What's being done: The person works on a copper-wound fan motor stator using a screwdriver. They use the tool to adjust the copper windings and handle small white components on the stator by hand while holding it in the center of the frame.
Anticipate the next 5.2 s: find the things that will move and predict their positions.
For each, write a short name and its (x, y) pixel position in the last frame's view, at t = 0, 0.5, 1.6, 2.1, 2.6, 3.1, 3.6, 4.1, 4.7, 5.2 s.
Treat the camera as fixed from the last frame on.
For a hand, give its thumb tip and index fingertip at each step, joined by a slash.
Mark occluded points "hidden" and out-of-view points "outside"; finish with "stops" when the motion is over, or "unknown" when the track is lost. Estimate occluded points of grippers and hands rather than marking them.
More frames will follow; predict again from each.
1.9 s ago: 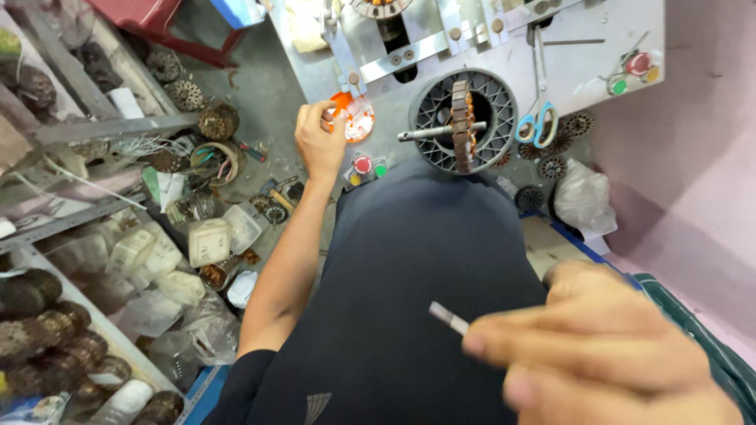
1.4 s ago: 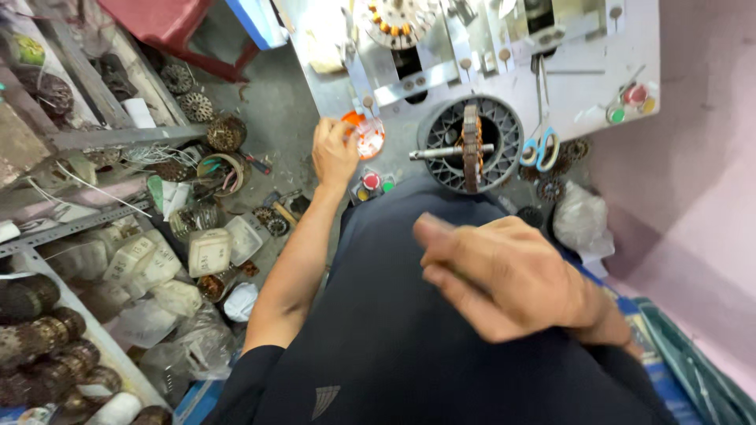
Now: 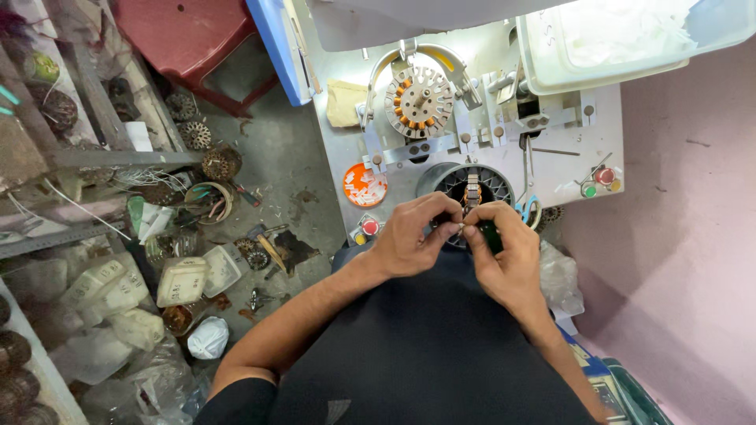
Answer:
copper-wound fan stator: (472, 197) (472, 197) (472, 197) (472, 197) (472, 197) (470, 209) stops
green-handled screwdriver: (487, 234) (498, 231) (512, 236) (502, 245) (512, 254) (508, 241) (503, 241) (495, 230) (512, 206) (510, 202)
small white insulation piece: (462, 224) (462, 222) (479, 214) (477, 229) (477, 230) (482, 214) (478, 214) (475, 208) hidden hidden
left hand: (455, 226)/(455, 213) (458, 221)/(456, 210) (477, 217)/(476, 204) (466, 229)/(468, 221) (471, 231)/(471, 218) (464, 204)/(479, 163) (467, 218)/(478, 192) (462, 206)/(474, 190) (459, 217)/(474, 188) (456, 215)/(471, 186)
right hand: (469, 224)/(474, 216) (469, 227)/(470, 218) (486, 214)/(492, 206) (484, 228)/(486, 224) (478, 236)/(490, 227) (485, 221)/(493, 213) (482, 221)/(489, 213) (477, 216)/(480, 209) (479, 218)/(482, 208) (480, 216)/(482, 203)

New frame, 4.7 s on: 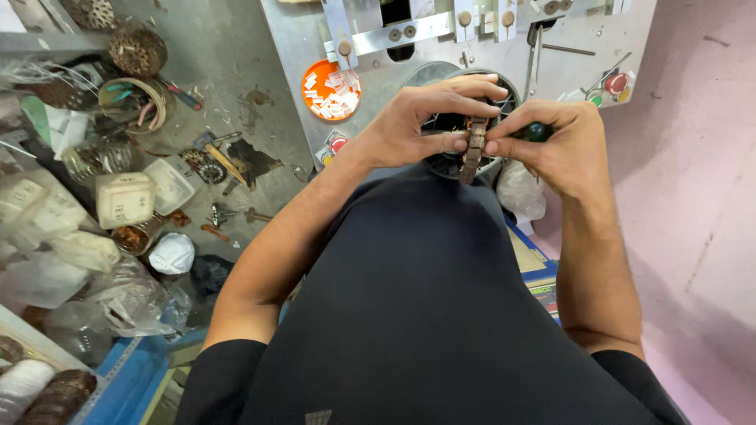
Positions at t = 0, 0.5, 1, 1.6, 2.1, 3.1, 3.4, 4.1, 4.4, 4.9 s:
copper-wound fan stator: (475, 142) (474, 138) (478, 138) (495, 149) (515, 141) (514, 127) (504, 132) (505, 147) stops
green-handled screwdriver: (534, 132) (531, 125) (571, 137) (517, 198) (536, 149) (552, 123) (554, 148) (596, 152) (604, 155) (503, 168)
left hand: (467, 151)/(490, 112) (464, 146)/(487, 109) (477, 182)/(499, 90) (471, 149)/(499, 109) (471, 144)/(504, 108) (472, 136)/(503, 109) (460, 123)/(466, 95) (348, 100)/(346, 96) (340, 99)/(340, 88) (413, 141)/(409, 112)
right hand: (490, 147)/(495, 134) (489, 143)/(495, 126) (585, 132)/(613, 116) (499, 174)/(550, 215) (517, 148)/(563, 144) (526, 126)/(578, 98) (527, 141)/(568, 135) (564, 143)/(646, 138) (574, 145)/(655, 141) (469, 163)/(470, 144)

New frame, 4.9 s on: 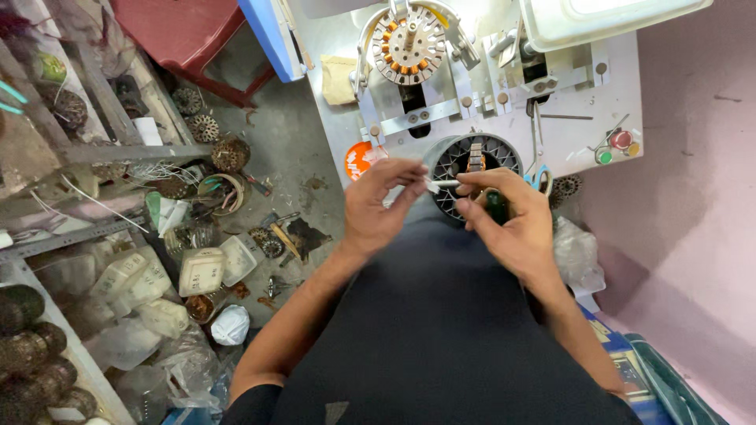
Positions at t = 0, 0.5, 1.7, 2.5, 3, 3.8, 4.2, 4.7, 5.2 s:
copper-wound fan stator: (476, 168) (476, 168) (477, 176) (472, 177) (468, 182) (472, 187) (465, 181) (475, 187) (476, 200)
green-handled screwdriver: (495, 203) (504, 220) (515, 222) (500, 212) (517, 194) (511, 180) (552, 179) (517, 230) (522, 225)
small white insulation piece: (430, 184) (464, 206) (487, 193) (482, 189) hidden hidden hidden hidden hidden
left hand: (421, 187)/(415, 165) (454, 205)/(452, 196) (462, 186)/(474, 150) (465, 190)/(483, 167) (463, 189)/(479, 165) (463, 195)/(476, 168) (479, 221)/(479, 147) (466, 196)/(491, 158) (470, 205)/(482, 181)
right hand: (466, 201)/(465, 185) (469, 208)/(475, 199) (491, 200)/(501, 195) (485, 197)/(489, 190) (486, 199)/(485, 184) (489, 194)/(491, 184) (554, 172)/(583, 155) (500, 218)/(551, 237) (502, 218)/(541, 241)

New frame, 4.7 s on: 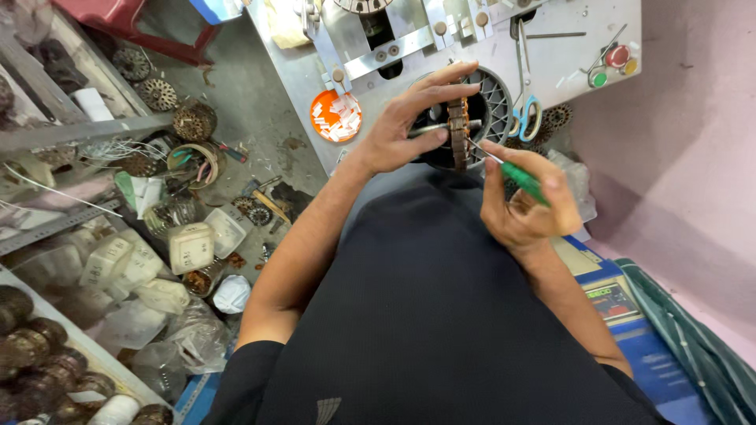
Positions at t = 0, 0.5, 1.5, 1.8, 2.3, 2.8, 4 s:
copper-wound fan stator: (458, 128) (466, 144) (468, 128) (470, 131) (475, 131) (429, 123) (429, 123)
green-handled screwdriver: (510, 171) (516, 164) (523, 114) (535, 83) (524, 134) (525, 125) (525, 183)
left hand: (449, 139)/(473, 88) (455, 147)/(466, 117) (457, 130)/(471, 107) (459, 135)/(475, 110) (464, 134)/(481, 110) (326, 125)/(321, 114) (354, 125)/(355, 118)
right hand: (491, 159)/(552, 177) (492, 158)/(538, 180) (500, 116)/(558, 77) (509, 96)/(563, 60) (503, 134)/(535, 140) (497, 112)/(509, 100) (526, 159)/(547, 146)

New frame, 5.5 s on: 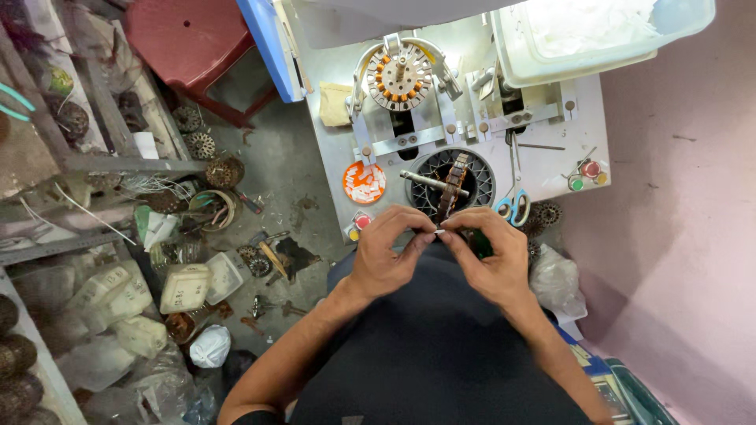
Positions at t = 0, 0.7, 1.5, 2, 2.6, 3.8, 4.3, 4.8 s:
copper-wound fan stator: (452, 188) (452, 188) (453, 180) (444, 191) (443, 188) (437, 198) (436, 197) (437, 190)
green-handled screwdriver: (478, 242) (483, 242) (478, 228) (467, 227) (460, 220) (486, 202) (472, 200) (525, 222)
small white insulation piece: (439, 231) (452, 226) (459, 200) (453, 202) (449, 198) hidden hidden hidden
left hand: (431, 235)/(427, 227) (449, 227)/(449, 215) (444, 188)/(469, 157) (440, 202)/(458, 183) (438, 193)/(455, 178) (431, 205)/(451, 179) (434, 200)/(447, 178) (443, 234)/(455, 171)
right hand: (445, 233)/(451, 222) (460, 228)/(463, 222) (462, 206)/(471, 201) (456, 210)/(465, 204) (451, 205)/(457, 197) (456, 213)/(458, 202) (451, 207)/(455, 199) (532, 216)/(562, 213)

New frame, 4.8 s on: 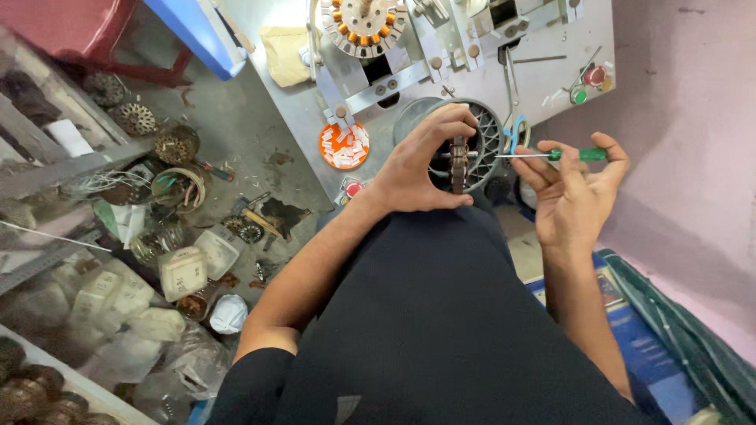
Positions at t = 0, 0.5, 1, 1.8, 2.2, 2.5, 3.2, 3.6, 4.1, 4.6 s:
copper-wound fan stator: (458, 158) (475, 157) (473, 157) (472, 150) (461, 153) (472, 150) stops
green-handled screwdriver: (555, 155) (508, 200) (514, 200) (532, 143) (503, 157) (584, 206) (530, 313) (523, 227) (518, 226) (510, 207)
small white insulation piece: hidden hidden hidden hidden hidden hidden hidden (371, 141) (383, 148) (464, 181)
left hand: (471, 198)/(474, 127) (464, 160)/(486, 121) (464, 165)/(480, 136) (462, 154)/(478, 129) (449, 155)/(468, 128) (402, 136)/(394, 134) (364, 150)/(359, 143) (369, 149)/(362, 141) (379, 151)/(378, 146) (458, 184)/(457, 172)
right hand: (566, 149)/(596, 133) (490, 180)/(540, 207) (499, 180)/(536, 213) (512, 144)/(565, 139) (485, 158)/(515, 161) (536, 204)/(599, 198) (481, 306)/(477, 304) (499, 221)/(501, 188) (493, 207)/(479, 193) (474, 186)/(478, 175)

